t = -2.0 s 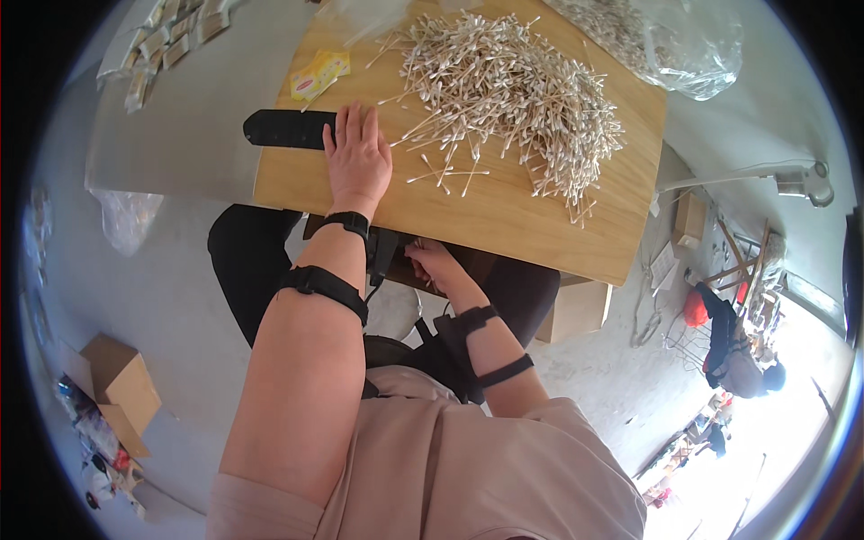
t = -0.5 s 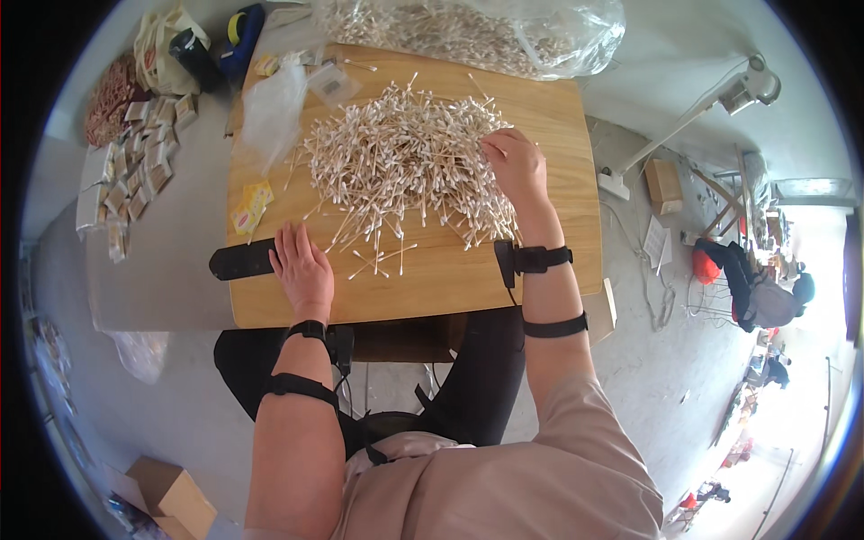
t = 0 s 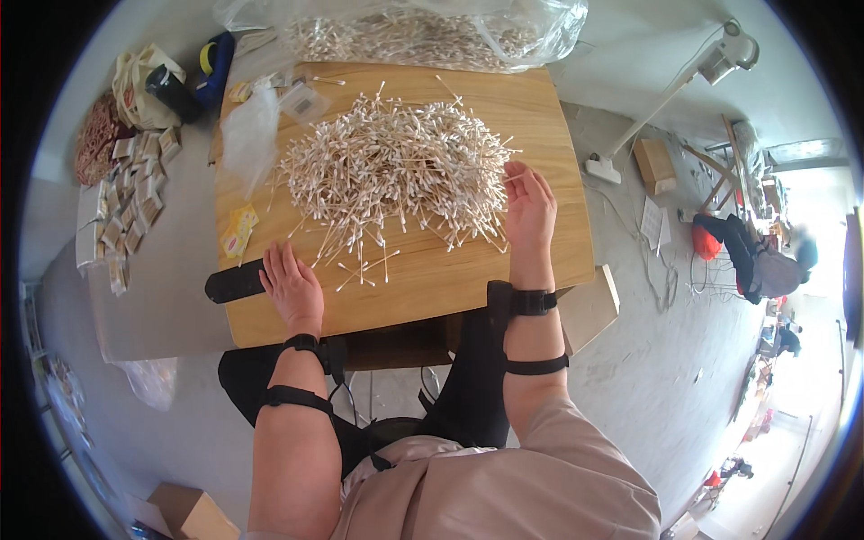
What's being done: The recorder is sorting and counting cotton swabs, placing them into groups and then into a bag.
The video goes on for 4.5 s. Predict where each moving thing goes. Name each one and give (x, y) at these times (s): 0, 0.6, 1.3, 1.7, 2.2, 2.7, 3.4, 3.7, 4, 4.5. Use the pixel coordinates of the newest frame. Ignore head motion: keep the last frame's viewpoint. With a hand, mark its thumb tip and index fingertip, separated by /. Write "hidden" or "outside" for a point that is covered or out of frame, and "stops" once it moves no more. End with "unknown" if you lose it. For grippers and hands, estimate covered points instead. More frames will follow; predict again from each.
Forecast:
right hand: (527, 172)/(519, 163) (478, 178)/(483, 176) (481, 176)/(482, 175) (470, 173)/(474, 170) (489, 174)/(486, 176) (506, 174)/(496, 177) (490, 176)/(491, 177) (476, 169)/(482, 168) (516, 168)/(509, 170) (387, 349)/(387, 358)

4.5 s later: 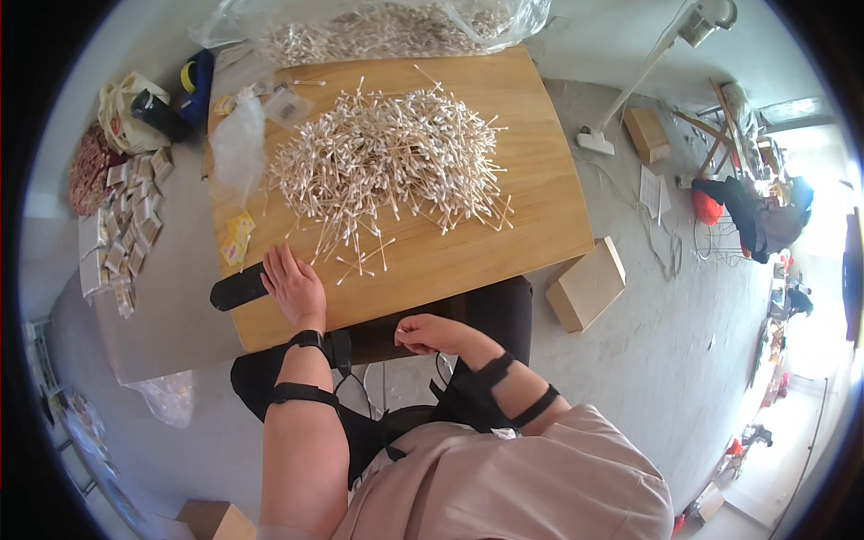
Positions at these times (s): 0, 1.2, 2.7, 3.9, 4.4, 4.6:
right hand: (396, 338)/(398, 346) (458, 111)/(451, 107) (508, 119)/(502, 117) (448, 117)/(460, 121) (471, 96)/(472, 99) (513, 106)/(506, 108)

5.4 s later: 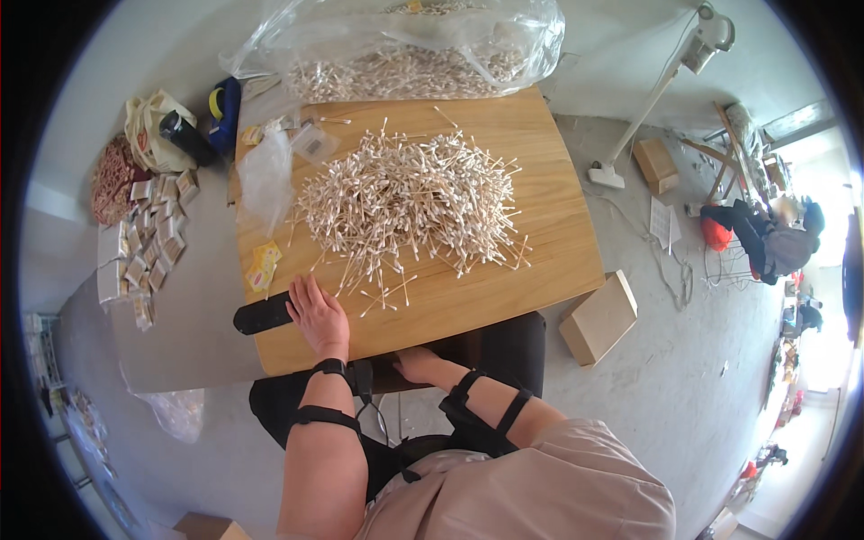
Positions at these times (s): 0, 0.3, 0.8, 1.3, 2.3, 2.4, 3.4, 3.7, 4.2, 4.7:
right hand: (394, 363)/(397, 356) (403, 356)/(401, 360) (440, 195)/(435, 147) (480, 126)/(486, 105) (521, 169)/(522, 147) (523, 170)/(526, 149) (447, 187)/(449, 185) (471, 187)/(475, 189) (511, 212)/(508, 208) (590, 252)/(587, 237)

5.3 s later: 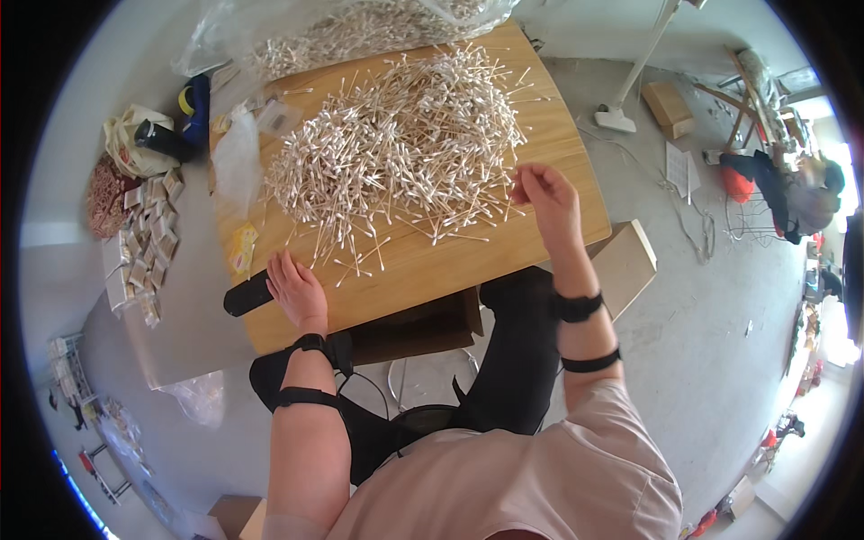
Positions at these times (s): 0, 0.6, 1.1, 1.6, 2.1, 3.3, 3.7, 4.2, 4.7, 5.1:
small bunch of cotton swabs: hidden hidden hidden hidden hidden (443, 230) (394, 240) (406, 220) (373, 243) (386, 242)
left hand: (296, 267)/(281, 252) (289, 271)/(274, 255) (321, 277)/(302, 262) (538, 372)/(553, 386) (442, 251)/(438, 245) (426, 244)/(433, 230) (370, 251)/(374, 239) (399, 244)/(405, 229) (357, 244)/(355, 238) (377, 253)/(375, 250)
right hand: (520, 177)/(512, 173) (539, 130)/(530, 130) (686, 147)/(671, 134) (623, 120)/(612, 116) (529, 150)/(523, 153) (503, 144)/(496, 150) (501, 144)/(495, 149) (494, 144)/(489, 149) (484, 146)/(481, 151) (471, 144)/(467, 147)

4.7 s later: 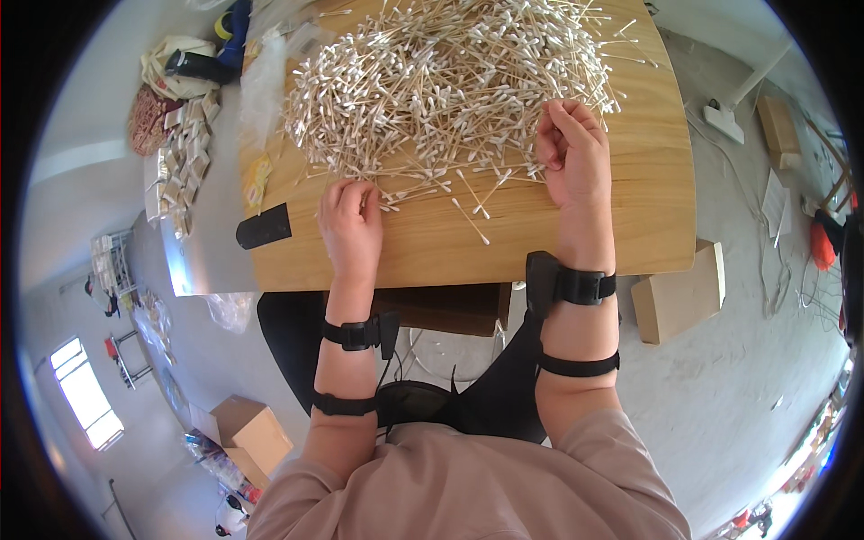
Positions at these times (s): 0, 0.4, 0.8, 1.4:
small bunch of cotton swabs: (396, 197) (412, 198) (364, 205) (396, 208)
left hand: (377, 195)/(374, 188) (399, 210)/(395, 206) (354, 211)/(352, 199) (392, 211)/(391, 197)
right hand: (557, 103)/(552, 109) (539, 96)/(533, 100) (479, 117)/(462, 119) (505, 99)/(492, 88)

